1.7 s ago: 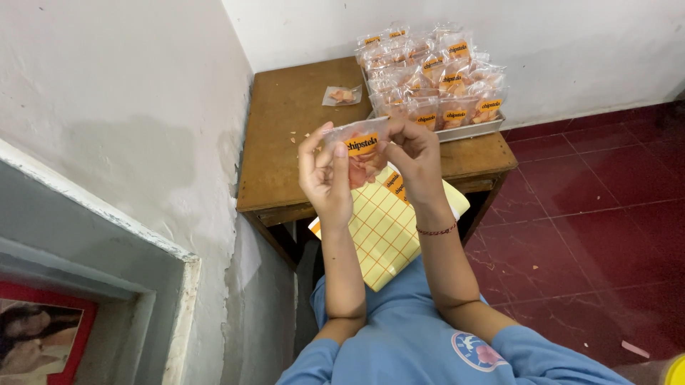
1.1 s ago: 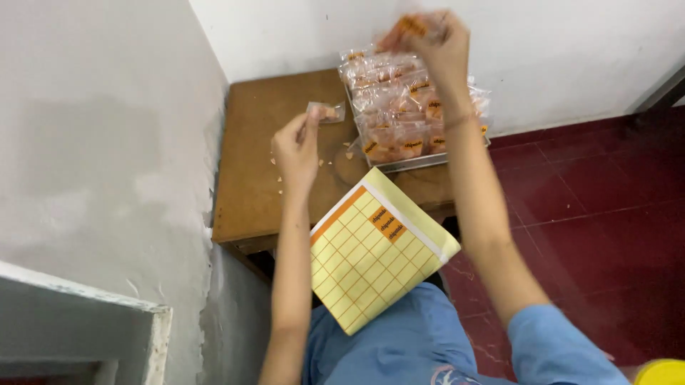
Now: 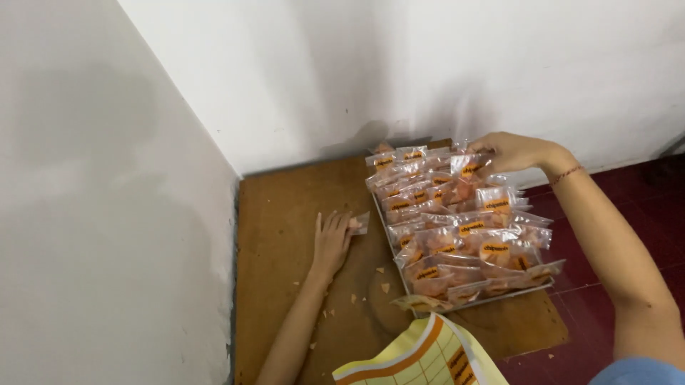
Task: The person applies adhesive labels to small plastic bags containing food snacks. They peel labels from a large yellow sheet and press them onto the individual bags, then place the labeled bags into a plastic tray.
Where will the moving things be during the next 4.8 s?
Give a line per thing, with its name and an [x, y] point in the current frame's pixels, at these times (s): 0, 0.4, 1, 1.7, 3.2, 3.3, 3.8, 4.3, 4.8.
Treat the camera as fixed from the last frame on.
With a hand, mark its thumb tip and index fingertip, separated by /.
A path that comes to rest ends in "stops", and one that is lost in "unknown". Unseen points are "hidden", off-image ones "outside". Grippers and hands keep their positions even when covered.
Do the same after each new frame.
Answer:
clear snack bag with orange label: [470, 171] [466, 180] [463, 189] [448, 164] stops
clear snack bag of orange chips: [355, 224] [347, 211] [340, 205] [369, 190] [351, 184] [352, 191] [339, 260] [366, 332] [363, 371]
clear snack bag with orange label: [420, 305] [420, 305] [420, 305] [420, 305] [395, 244] [396, 248] [437, 274] [462, 224] [439, 234]
left hand: [353, 228]/[351, 213] [345, 216]/[344, 200] [342, 210]/[336, 193] [370, 188]/[377, 185] [340, 181]/[352, 174] [343, 188]/[353, 176] [327, 250]/[337, 241] [367, 332]/[374, 317] [365, 374]/[374, 358]
right hand: [475, 180]/[465, 169] [471, 183]/[455, 173] [464, 190]/[456, 170] [398, 195]/[386, 189] [398, 245]/[395, 236] [401, 248]/[400, 243] [440, 257]/[434, 259] [467, 188]/[474, 190] [443, 209]/[443, 211]

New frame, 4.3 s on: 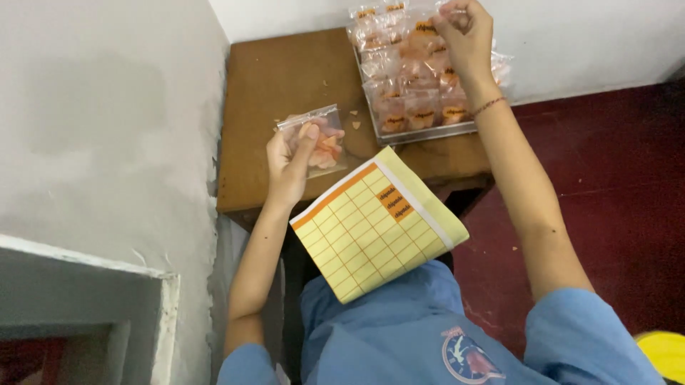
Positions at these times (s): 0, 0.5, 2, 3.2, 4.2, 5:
clear snack bag of orange chips: [317, 141] [317, 188] [298, 247] [332, 267] [340, 279] [349, 283]
yellow label sheet: [372, 227] [372, 227] [352, 218] [355, 244] [377, 256] [379, 262]
clear snack bag with orange label: [424, 41] [402, 67] [405, 79] stops
orange chipstela label sticker: [386, 194] [386, 194] [370, 194] [364, 224] [368, 241] [367, 248]
left hand: [315, 130]/[325, 125] [316, 182]/[327, 172] [277, 237]/[289, 238] [336, 253]/[343, 250] [338, 271]/[346, 266] [344, 276]/[351, 268]
right hand: [435, 16]/[441, 12] [411, 57]/[411, 57] [402, 214]/[426, 164] [403, 221]/[395, 221] [363, 277]/[369, 262] [371, 278]/[369, 275]

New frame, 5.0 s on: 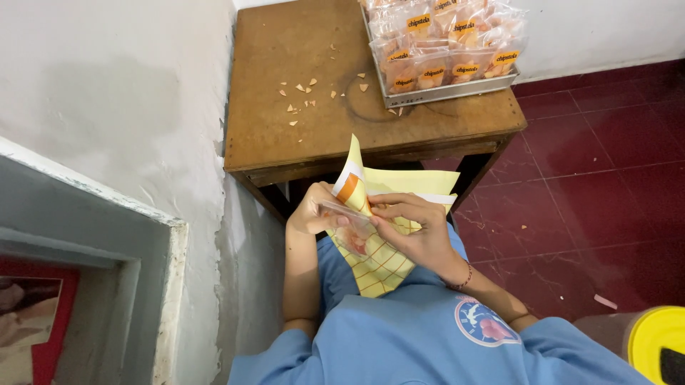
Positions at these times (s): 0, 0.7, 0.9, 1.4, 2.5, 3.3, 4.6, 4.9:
clear snack bag of orange chips: [350, 230] [350, 230] [350, 230] [351, 230] [347, 225] [350, 224] [325, 100] [363, 105]
yellow label sheet: [383, 227] [383, 227] [383, 227] [383, 229] [384, 222] [396, 221] [352, 151] [352, 151]
orange chipstela label sticker: [370, 203] [371, 203] [371, 203] [372, 203] [381, 195] [393, 188] [422, 150] [493, 83]
left hand: [345, 224]/[353, 216] [348, 222]/[356, 218] [347, 222]/[355, 218] [351, 221]/[358, 218] [343, 216]/[346, 216] [351, 211]/[348, 219] [320, 82]/[330, 72] [341, 90]/[354, 78]
right hand: [370, 218]/[369, 214] [374, 215]/[369, 213] [373, 213]/[370, 210] [374, 211]/[373, 211] [386, 194]/[385, 197] [402, 180]/[400, 182] [426, 165]/[451, 142] [479, 89]/[499, 63]

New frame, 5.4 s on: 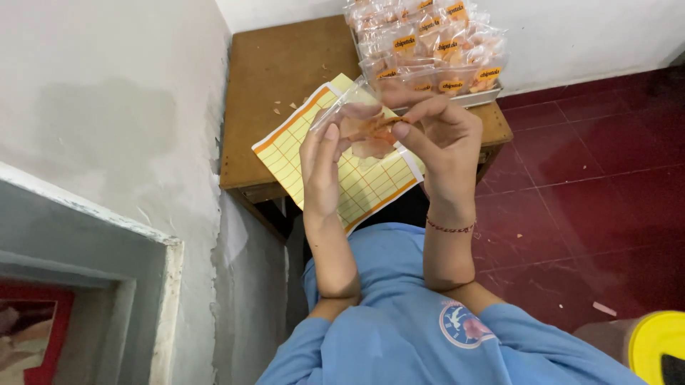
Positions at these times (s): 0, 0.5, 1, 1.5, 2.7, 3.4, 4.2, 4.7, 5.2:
clear snack bag of orange chips: [362, 126] [359, 130] [356, 130] [362, 127] [368, 132] [379, 104] [423, 100] [453, 126] [446, 133]
orange chipstela label sticker: [387, 124] [373, 130] [359, 137] [362, 131] [364, 134] [378, 102] [424, 99] [453, 126] hidden
left hand: [329, 125]/[356, 106] [326, 128]/[359, 110] [330, 123]/[368, 109] [328, 124]/[367, 106] [376, 140]/[369, 110] [373, 104]/[383, 87] [393, 127]/[404, 94] [385, 161]/[365, 118] [259, 126]/[237, 111]
right hand: [386, 123]/[402, 121] [376, 130]/[389, 130] [371, 127]/[375, 127] [374, 118]/[378, 118] [374, 119]/[380, 121] [378, 103]/[390, 94] [429, 92]/[447, 54] [456, 109]/[448, 93] [442, 118]/[424, 103]

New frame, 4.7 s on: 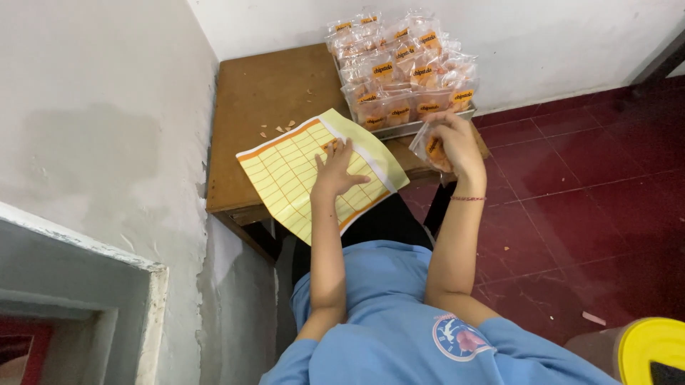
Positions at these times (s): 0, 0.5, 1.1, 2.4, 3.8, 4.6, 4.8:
clear snack bag of orange chips: [433, 148] [427, 155] [435, 161] [403, 179] [390, 140] [480, 66] [485, 33]
yellow label sheet: [321, 176] [312, 180] [265, 132] [297, 179] [295, 173] stops
left hand: [371, 182]/[350, 141] [246, 154]/[225, 140] [165, 211]/[152, 189] [311, 155]/[314, 146] [371, 160]/[370, 161] [374, 144]/[378, 142] [368, 139]/[373, 139]
right hand: [435, 131]/[427, 117] [421, 141]/[404, 128] [420, 123]/[424, 120] [370, 163]/[371, 164] [422, 97]/[394, 107] [480, 91]/[478, 87] [497, 48]/[495, 43]

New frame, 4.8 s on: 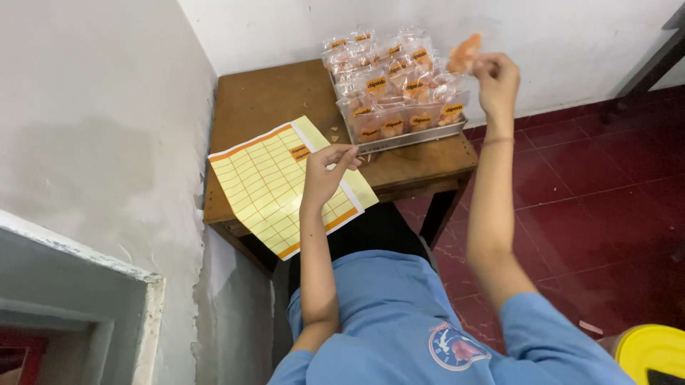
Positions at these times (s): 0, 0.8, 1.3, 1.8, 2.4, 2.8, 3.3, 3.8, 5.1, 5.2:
clear snack bag of orange chips: [467, 51] [437, 77] [438, 76] [449, 67] [437, 49] [430, 61] [447, 73] [436, 66] stops
left hand: [357, 150]/[361, 151] [320, 145]/[332, 153] [280, 145]/[301, 163] [285, 144]/[306, 161] [301, 140]/[319, 159] [306, 139]/[323, 158] [308, 136]/[327, 156] [305, 135]/[324, 154] [300, 139]/[319, 157] [299, 139]/[317, 148]
right hand: [479, 65]/[476, 60] [452, 66]/[448, 64] [446, 71]/[451, 76] [467, 43]/[468, 55] [431, 63]/[438, 72] [422, 61]/[427, 71] [439, 43]/[443, 59] [434, 75]/[437, 44] [431, 77]/[454, 85] [433, 69]/[454, 70]

